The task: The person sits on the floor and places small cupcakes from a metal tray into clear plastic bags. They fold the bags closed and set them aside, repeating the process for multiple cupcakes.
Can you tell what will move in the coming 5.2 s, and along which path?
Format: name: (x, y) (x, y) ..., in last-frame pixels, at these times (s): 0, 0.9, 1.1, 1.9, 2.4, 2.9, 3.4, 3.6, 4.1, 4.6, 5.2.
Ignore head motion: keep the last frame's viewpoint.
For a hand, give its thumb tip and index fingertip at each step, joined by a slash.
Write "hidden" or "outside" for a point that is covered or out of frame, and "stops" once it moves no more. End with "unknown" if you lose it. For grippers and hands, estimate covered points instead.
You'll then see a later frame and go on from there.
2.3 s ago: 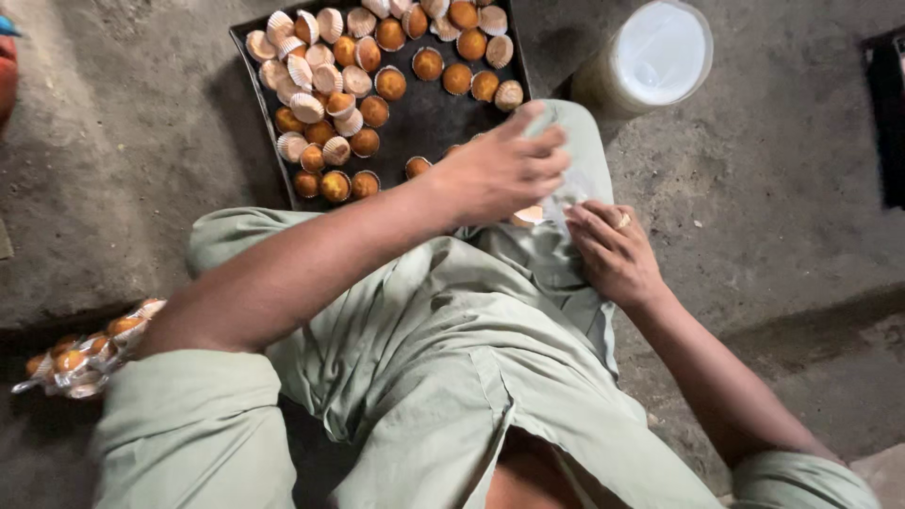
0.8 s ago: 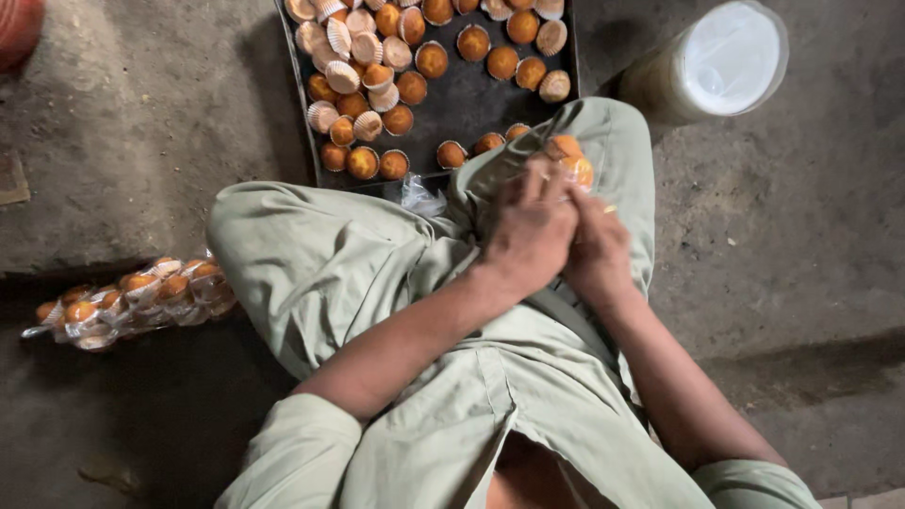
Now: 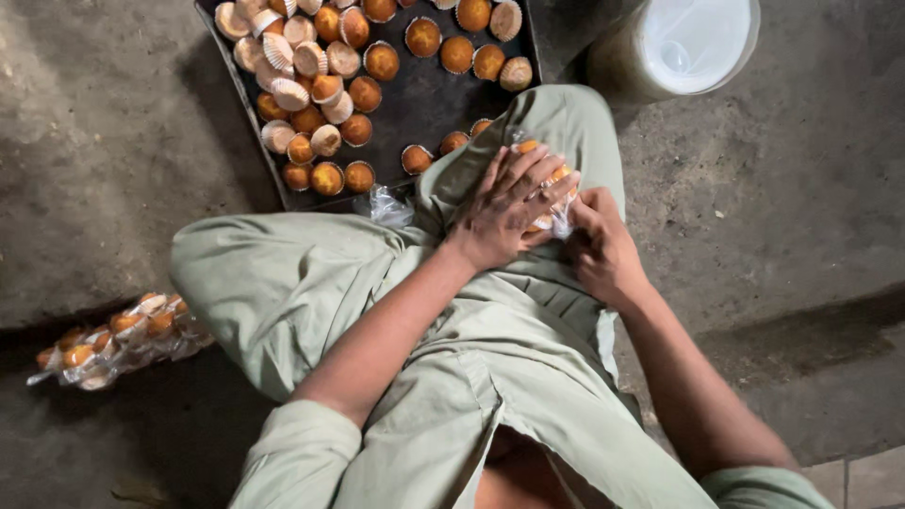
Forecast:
clear plastic bag of cupcakes: (546, 191) (419, 245) (408, 263) (411, 252) (418, 251) (428, 265) (444, 277) (437, 283) (436, 186) (267, 271) (182, 314)
left hand: (553, 232)/(576, 176) (435, 272)/(423, 242) (429, 284)/(425, 249) (426, 284)/(420, 281) (425, 281)/(416, 283) (442, 278)/(428, 283) (459, 292)/(466, 278) (446, 281)/(450, 288) (288, 261)/(278, 236) (317, 270)/(290, 246) (197, 308)/(153, 307)
right hand: (579, 242)/(558, 217) (463, 260)/(446, 249) (450, 267)/(421, 250) (450, 266)/(440, 258) (455, 272)/(447, 266) (467, 292)/(443, 280) (479, 305)/(439, 276) (474, 291)/(452, 280) (487, 200)/(473, 182) (401, 239)/(383, 215) (409, 206)/(391, 181)

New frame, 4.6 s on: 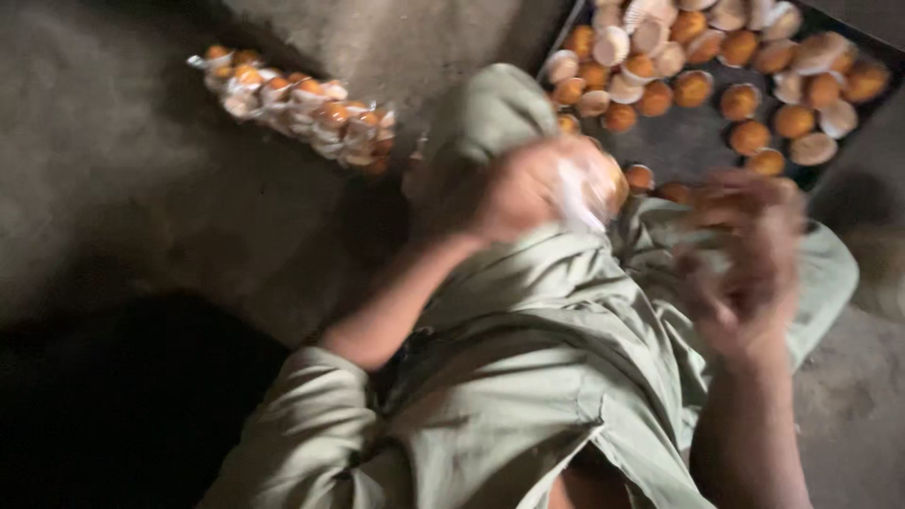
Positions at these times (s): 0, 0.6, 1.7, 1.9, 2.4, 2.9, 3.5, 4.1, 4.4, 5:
clear plastic bag of cupcakes: (583, 184) (377, 137) stops
clear plastic bag: hidden hidden (609, 172) (584, 73) (592, 37) (628, 151) (644, 155) (682, 148) (651, 177) (657, 190)
left hand: (590, 215)/(598, 179) (380, 139)/(360, 107) (632, 103)/(591, 121) (502, 2)/(499, 34) (556, 56)/(558, 41) (644, 158)/(641, 164) (623, 105)/(605, 112) (657, 201)/(655, 190) (640, 133)/(634, 129) (659, 190)/(686, 174)
right hand: (691, 257)/(707, 228) (619, 221)/(626, 191) (618, 209)/(626, 190) (616, 209)/(617, 189) (576, 200)/(578, 201) (631, 198)/(656, 144) (682, 181)/(724, 164) (642, 230)/(652, 221) (685, 205)/(701, 202) (629, 219)/(637, 191)

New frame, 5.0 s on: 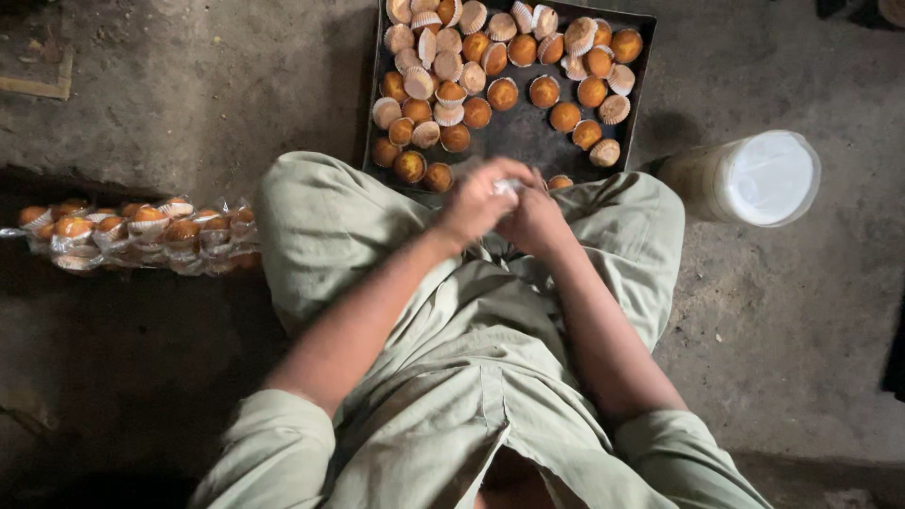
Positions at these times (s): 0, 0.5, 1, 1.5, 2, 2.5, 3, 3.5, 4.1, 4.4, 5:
clear plastic bag: (505, 191) outside (432, 26) (434, 29) (493, 60) (503, 96) (480, 122) (518, 124) (522, 152) (506, 121) (507, 192)
handful of cupcakes in paper liners: hidden (545, 91) (478, 68) (494, 91) (525, 141) (543, 163) (545, 181) (557, 168) (583, 169) (551, 160) (559, 194)
left hand: (504, 192)/(518, 170) (413, 37)/outside (429, 95)/(420, 60) (449, 80)/(443, 65) (506, 122)/(510, 98) (525, 164)/(528, 146) (496, 167)/(505, 144) (491, 140)/(486, 133) (514, 166)/(509, 152) (517, 161)/(517, 156) (503, 184)/(492, 174)
right hand: (496, 223)/(492, 197) (540, 116)/(545, 85) (463, 97)/(465, 72) (485, 101)/(510, 83) (523, 167)/(546, 127) (526, 191)/(563, 151) (522, 191)/(563, 162) (537, 182)/(568, 157) (560, 179)/(600, 157) (527, 185)/(573, 147) (534, 227)/(580, 180)

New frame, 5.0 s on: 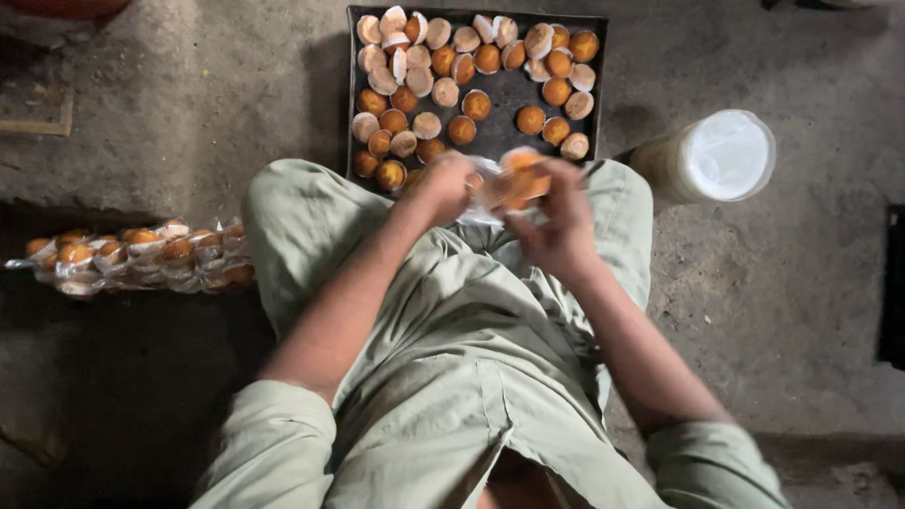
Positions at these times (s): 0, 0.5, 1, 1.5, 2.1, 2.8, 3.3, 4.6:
clear plastic bag: (484, 191) (511, 205) (534, 199) (521, 176) (444, 93) (378, 47) (379, 47) (505, 176)
handful of cupcakes in paper liners: (520, 180) hidden hidden hidden (429, 98) (359, 61) (367, 59) hidden
handful of small cupcakes: hidden hidden hidden hidden hidden (426, 132) (442, 120) (504, 179)
left hand: (478, 184)/(468, 175) (503, 182)/(524, 171) (526, 169)/(545, 170) (499, 156)/(510, 158) (410, 79)/(430, 72) (336, 50)/(340, 15) (343, 52)/(348, 26) (483, 156)/(519, 130)
right hand: (503, 214)/(536, 164) (520, 200)/(522, 187) (503, 183)/(498, 175) (495, 189)/(488, 186) (497, 140)/(497, 136) (445, 140)/(446, 128) (443, 138)/(453, 110) (503, 181)/(494, 166)

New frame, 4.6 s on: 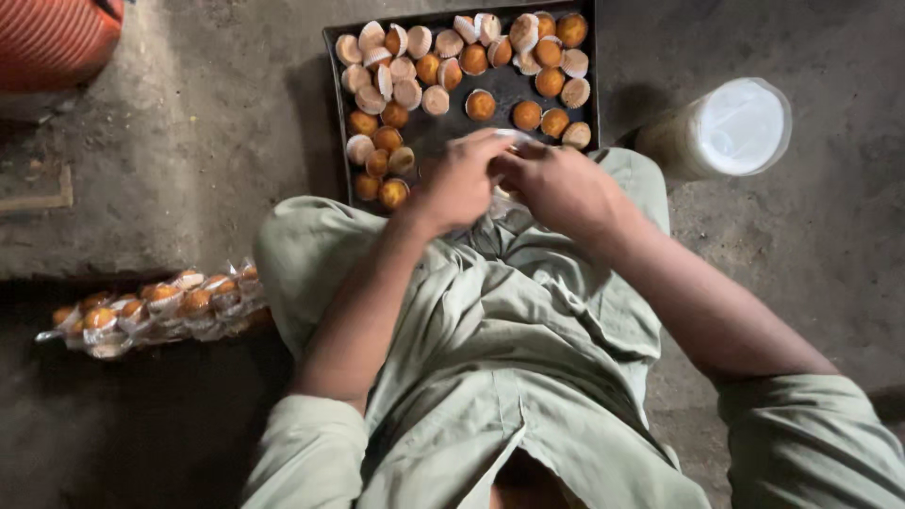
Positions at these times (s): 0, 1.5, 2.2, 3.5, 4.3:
clear plastic bag: (509, 184) (588, 238) (567, 250) (587, 213) (612, 230)
left hand: (484, 167)/(517, 135) (675, 279)/(677, 282) (543, 243)/(559, 228) (614, 270)/(610, 250) (615, 280)/(646, 243)
right hand: (508, 189)/(497, 175) (659, 331)/(649, 296) (591, 275)/(605, 255) (610, 259)/(619, 218) (635, 284)/(630, 262)

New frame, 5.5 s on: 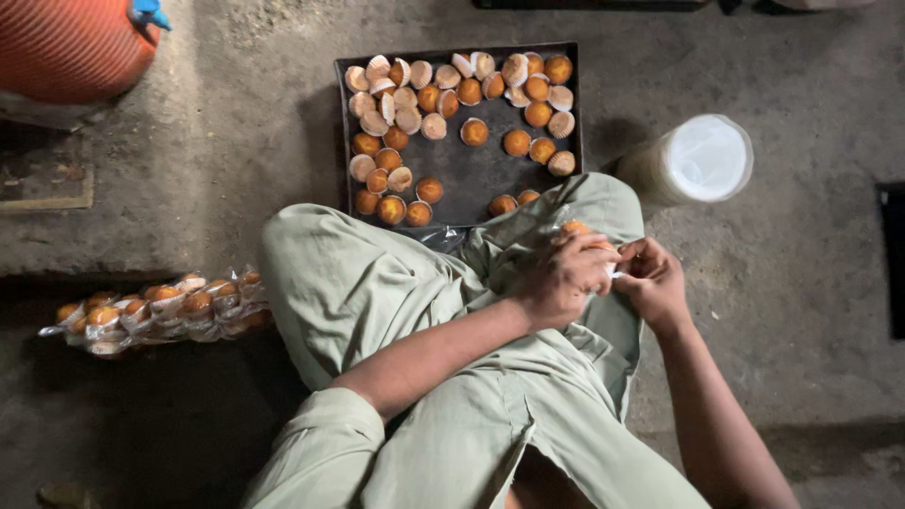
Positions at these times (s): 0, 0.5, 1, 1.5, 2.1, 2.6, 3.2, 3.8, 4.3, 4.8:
clear plastic bag: (583, 247) (282, 171) (258, 296) stops
clear plastic bag: hidden hidden hidden hidden (468, 233) (482, 206) (455, 230) (444, 187) (428, 190) (455, 231)
left hand: (592, 282)/(596, 292) (248, 193)/(245, 186) (262, 297)/(257, 291) (287, 301)/(267, 279) (463, 230)/(472, 211) (434, 176)/(433, 163) (451, 191)/(449, 189) (396, 161)/(395, 171) (424, 193)/(412, 198) (449, 195)/(456, 175)
right hand: (612, 276)/(622, 257) (616, 240)/(614, 244) (590, 226)/(604, 235) (444, 242)/(448, 232) (463, 247)/(460, 240) (523, 161)/(519, 158) (450, 221)/(454, 200) (503, 180)/(516, 173) (495, 212)/(497, 200) (477, 240)/(463, 233)

